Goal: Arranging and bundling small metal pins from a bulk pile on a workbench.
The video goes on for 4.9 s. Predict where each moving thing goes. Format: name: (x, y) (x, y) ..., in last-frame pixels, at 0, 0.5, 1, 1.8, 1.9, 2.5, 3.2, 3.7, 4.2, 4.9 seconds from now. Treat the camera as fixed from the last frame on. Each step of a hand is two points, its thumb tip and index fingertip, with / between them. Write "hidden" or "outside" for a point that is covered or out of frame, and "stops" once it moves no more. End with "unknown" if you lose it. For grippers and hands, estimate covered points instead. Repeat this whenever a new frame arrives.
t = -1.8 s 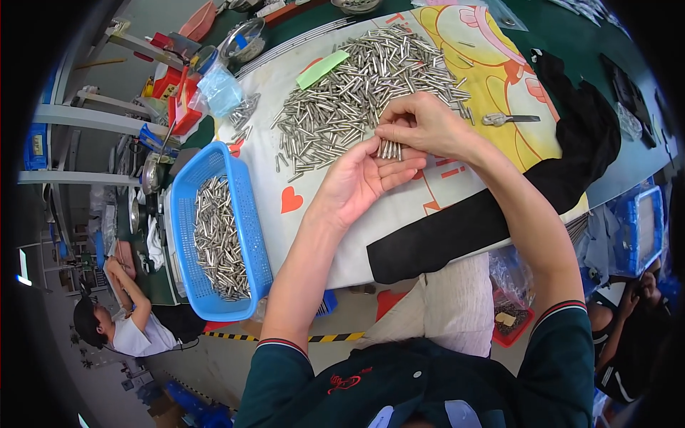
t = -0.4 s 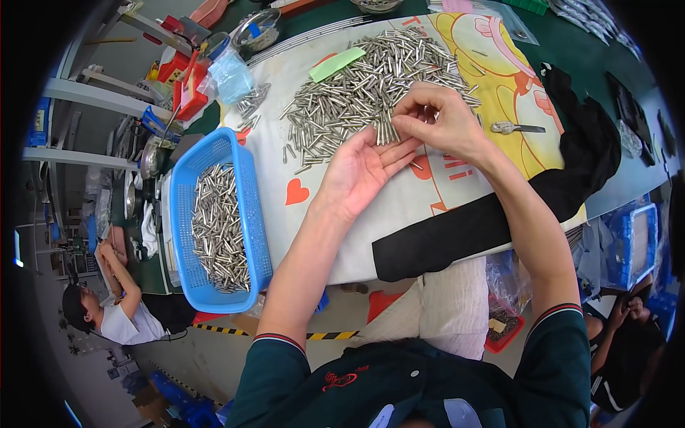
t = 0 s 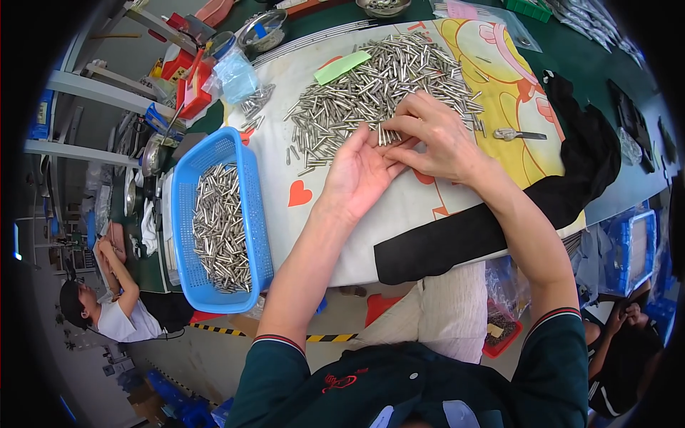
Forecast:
small bundle of metal pins: (389, 136) (388, 140) (395, 144) (407, 151) (406, 150) (384, 149) (415, 227) (409, 234) (407, 233) hidden
dark blade tool with wrapped handle: (519, 135) (519, 135) (519, 135) (519, 135) (519, 135) (519, 135) (513, 161) (498, 238) (474, 262) (461, 258)
left hand: (359, 122)/(396, 121) (386, 136)/(403, 135) (401, 142)/(410, 126) (412, 157)/(426, 139) (412, 155)/(423, 140) (385, 145)/(392, 137) (401, 230)/(409, 220) (407, 242)/(404, 225) (397, 246)/(402, 240) unknown
right hand: (391, 150)/(393, 129) (387, 128)/(416, 137) (383, 133)/(386, 139) (385, 139)/(404, 154) (384, 137)/(399, 152) (442, 99)/(448, 106) (543, 129)/(529, 128) (528, 191)/(503, 224) (500, 196)/(480, 238) (502, 187)/(473, 230)

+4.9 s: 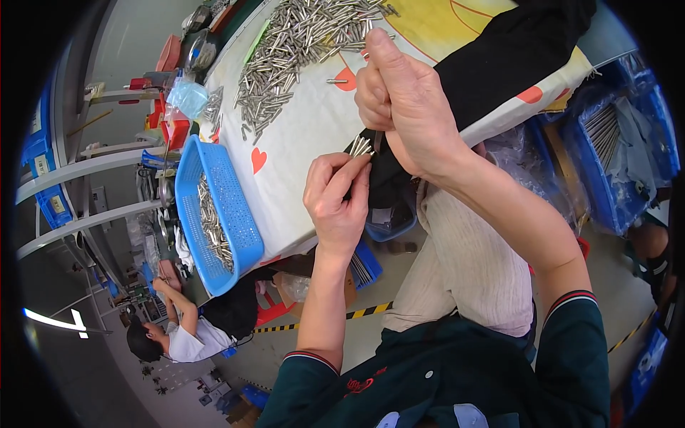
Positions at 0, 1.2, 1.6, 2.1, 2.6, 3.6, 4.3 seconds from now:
dark blade tool with wrapped handle: (379, 137) hidden (386, 106) (384, 112) (384, 113) (386, 89) (377, 103)
right hand: (375, 29)/(390, 100) (344, 68)/(366, 112) (382, 52)/(390, 88) (385, 56)/(390, 97) (387, 52)/(388, 101) (391, 31)/(394, 75) (372, 47)/(379, 90)

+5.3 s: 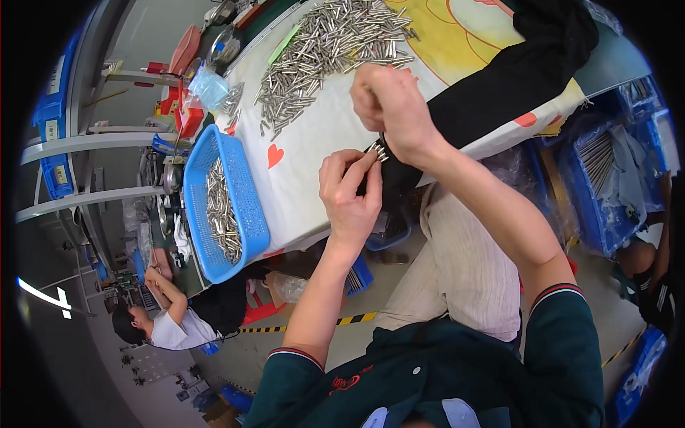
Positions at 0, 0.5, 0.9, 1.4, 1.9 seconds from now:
dark blade tool with wrapped handle: (382, 137) (393, 107) stops
right hand: (358, 77)/(374, 105) (390, 67)/(396, 96) (385, 69)/(391, 96) (379, 58)/(390, 95) (383, 66)/(390, 96)

